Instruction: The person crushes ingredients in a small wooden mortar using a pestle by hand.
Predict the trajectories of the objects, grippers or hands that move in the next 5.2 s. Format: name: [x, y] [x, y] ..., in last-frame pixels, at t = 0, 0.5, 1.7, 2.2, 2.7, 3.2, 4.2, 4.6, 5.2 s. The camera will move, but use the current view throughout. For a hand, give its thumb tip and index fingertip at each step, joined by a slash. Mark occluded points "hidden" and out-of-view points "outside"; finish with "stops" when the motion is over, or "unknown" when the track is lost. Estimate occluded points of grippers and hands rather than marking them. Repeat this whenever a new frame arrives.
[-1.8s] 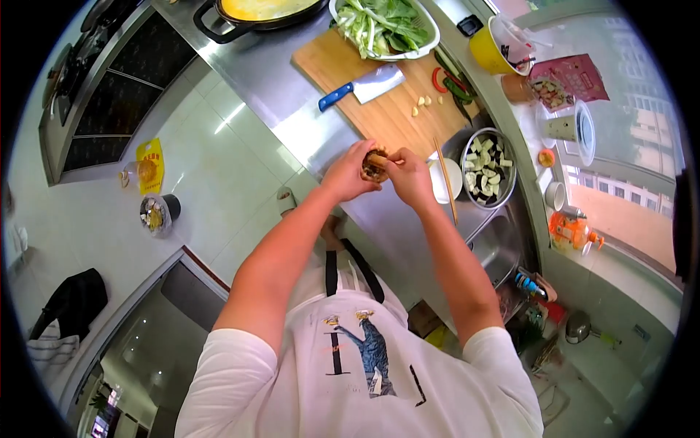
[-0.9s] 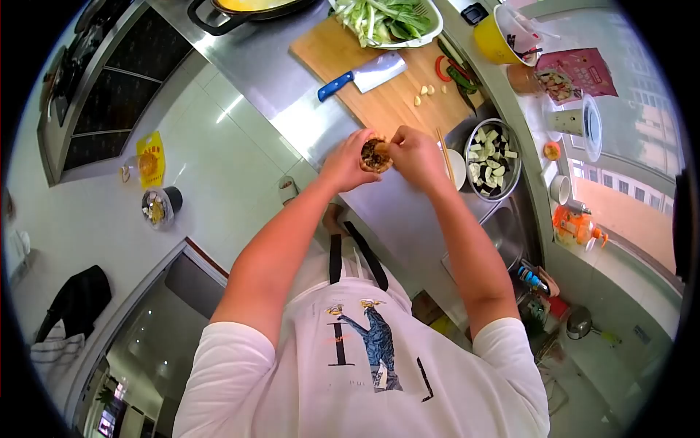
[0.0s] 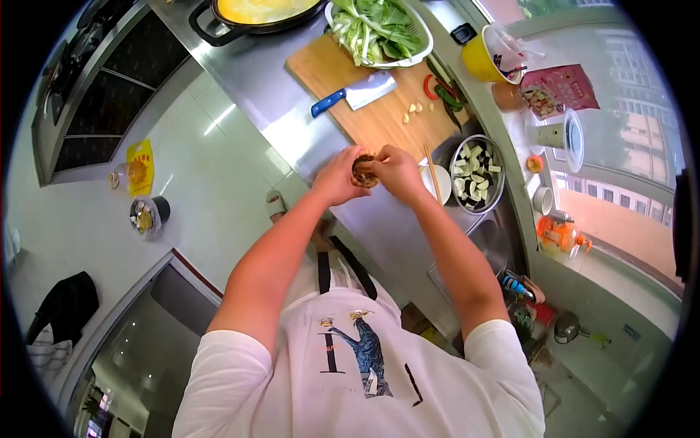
right hand: [373, 160]/[378, 160] [365, 160]/[372, 159] [366, 165]/[373, 164] [370, 164]/[376, 165] [367, 167]/[373, 167] [371, 167]/[374, 168] [361, 168]/[367, 167] [365, 174]/[370, 170] [356, 177]/[359, 155]

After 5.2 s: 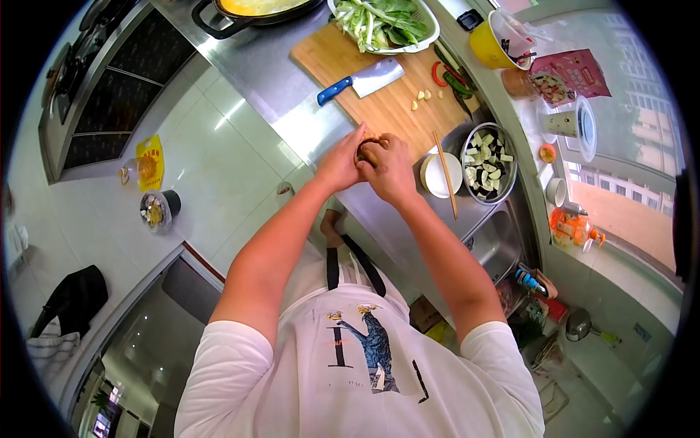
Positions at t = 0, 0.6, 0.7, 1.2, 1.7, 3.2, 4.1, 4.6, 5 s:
left hand: [373, 172]/[363, 121] [376, 175]/[364, 123] [376, 175]/[364, 124] [374, 172]/[368, 126] [378, 166]/[376, 124] [376, 173]/[364, 127] [379, 181]/[370, 137] stops
right hand: [364, 165]/[366, 142] [371, 161]/[377, 143] [371, 162]/[376, 144] [383, 152]/[383, 138] [388, 159]/[378, 140] [377, 153]/[381, 147] [379, 155]/[384, 156] [376, 152]/[381, 151] [379, 145]/[384, 145]

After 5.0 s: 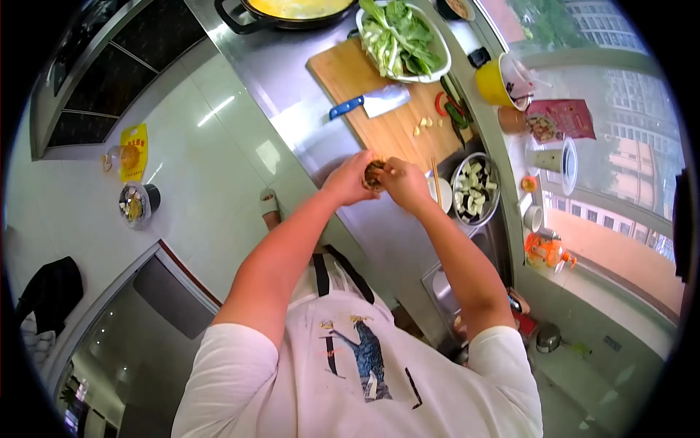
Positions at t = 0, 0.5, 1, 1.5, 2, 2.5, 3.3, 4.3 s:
right hand: [384, 166]/[388, 166] [378, 175]/[382, 171] [382, 178]/[386, 175] [380, 182]/[388, 178] [382, 176]/[385, 174] [385, 181]/[389, 179] [379, 177]/[384, 174] [383, 183]/[383, 177]

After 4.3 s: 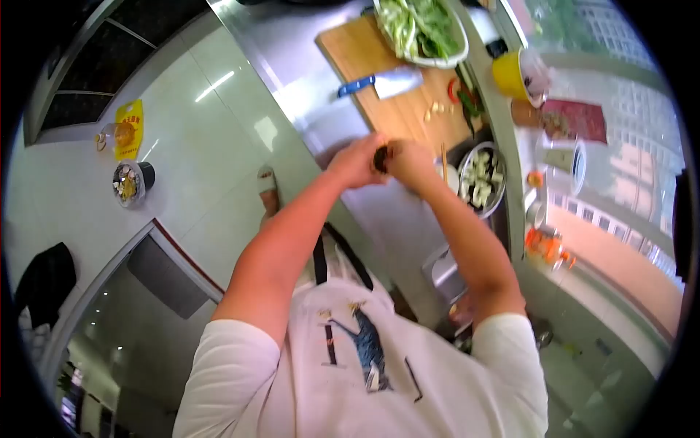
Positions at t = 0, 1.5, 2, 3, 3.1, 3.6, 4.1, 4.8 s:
right hand: [391, 168]/[391, 161] [398, 173]/[402, 168] [393, 157]/[398, 157] [392, 164]/[399, 165] [388, 160]/[394, 161] [384, 166]/[391, 166] [386, 152]/[387, 151] [393, 145]/[393, 147]

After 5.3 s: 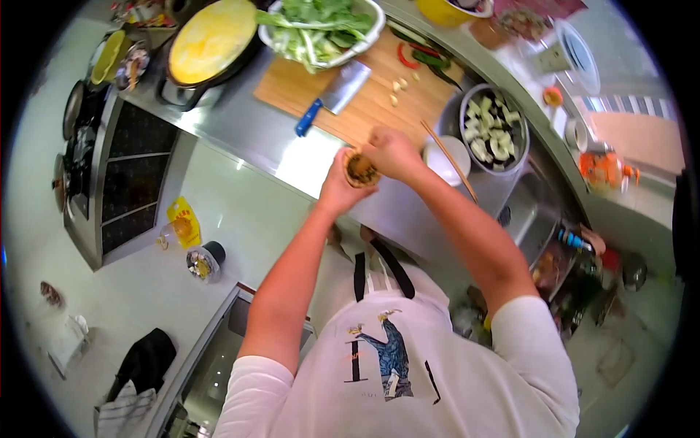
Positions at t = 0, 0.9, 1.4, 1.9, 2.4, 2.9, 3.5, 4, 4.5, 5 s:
right hand: [360, 148]/[368, 148] [361, 157]/[369, 156] [360, 154]/[366, 151] [361, 160]/[368, 159] [362, 159]/[366, 160] [359, 154]/[369, 153] [361, 156]/[368, 158] [360, 158]/[367, 156] [363, 152]/[371, 155] [364, 164]/[373, 161]

